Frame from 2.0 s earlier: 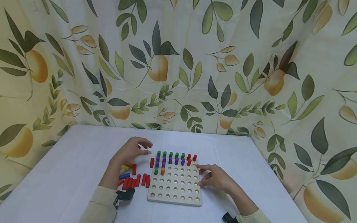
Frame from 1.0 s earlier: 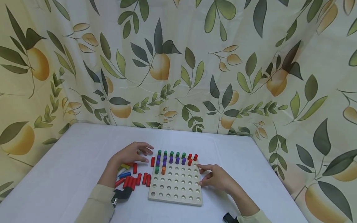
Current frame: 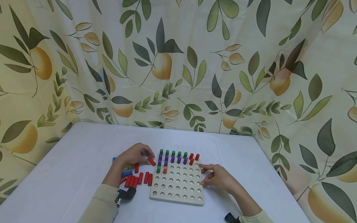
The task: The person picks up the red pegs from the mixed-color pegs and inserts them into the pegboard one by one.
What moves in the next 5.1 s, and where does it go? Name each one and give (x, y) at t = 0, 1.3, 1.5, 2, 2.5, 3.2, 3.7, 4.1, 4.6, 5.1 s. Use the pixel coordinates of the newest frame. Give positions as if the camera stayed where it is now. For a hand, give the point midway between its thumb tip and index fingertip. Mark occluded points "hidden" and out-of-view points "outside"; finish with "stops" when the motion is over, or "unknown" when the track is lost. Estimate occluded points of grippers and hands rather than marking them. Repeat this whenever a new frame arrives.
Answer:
red peg: (152, 162) (151, 157) (151, 158) (151, 154) (158, 149) (176, 152) (192, 153) (199, 155) (202, 157) (202, 159)
left hand: (159, 160) (158, 157) (158, 158) (159, 153) (166, 149) (184, 152) (200, 154) (206, 156) (209, 157) (209, 159)

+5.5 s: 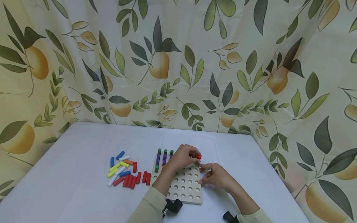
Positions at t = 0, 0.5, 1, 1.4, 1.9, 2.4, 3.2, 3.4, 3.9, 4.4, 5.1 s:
left hand: (206, 158) (205, 159) (204, 159) (204, 161) (205, 160) (198, 154) (163, 157) (156, 159) (146, 163) (146, 162) (143, 163)

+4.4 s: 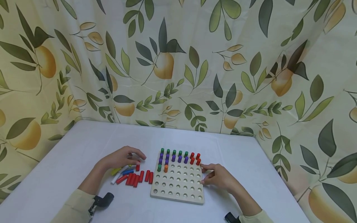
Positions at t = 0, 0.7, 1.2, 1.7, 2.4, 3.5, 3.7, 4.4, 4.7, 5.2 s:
red peg: (138, 167) (138, 166) (140, 167) (141, 166) (139, 163) (157, 153) (165, 153) (175, 156) (176, 157) (175, 160)
left hand: (149, 162) (146, 162) (146, 164) (147, 163) (148, 163) (166, 154) (173, 154) (183, 156) (184, 158) (184, 160)

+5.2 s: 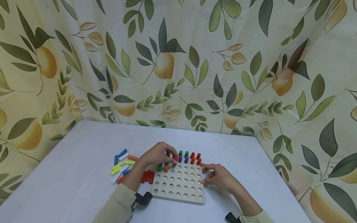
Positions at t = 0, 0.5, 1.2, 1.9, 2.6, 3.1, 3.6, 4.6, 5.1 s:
left hand: (184, 160) (182, 161) (181, 162) (181, 162) (181, 162) (181, 161) (172, 159) (133, 175) (130, 176)

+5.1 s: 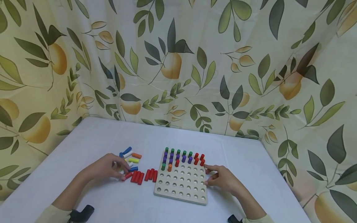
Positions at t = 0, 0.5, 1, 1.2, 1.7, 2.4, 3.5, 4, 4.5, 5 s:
red peg: (127, 177) (126, 178) (126, 174) (126, 174) (127, 174) (146, 161) (178, 155) (184, 157) stops
left hand: (135, 174) (133, 177) (134, 171) (135, 172) (135, 175) (154, 163) (185, 157) (191, 159) stops

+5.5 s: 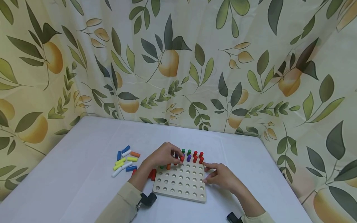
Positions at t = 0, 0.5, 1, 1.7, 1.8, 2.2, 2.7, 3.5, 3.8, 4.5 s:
left hand: (190, 161) (190, 162) (190, 163) (190, 163) (190, 162) (189, 160) (181, 156) (150, 162) (141, 167) (141, 171)

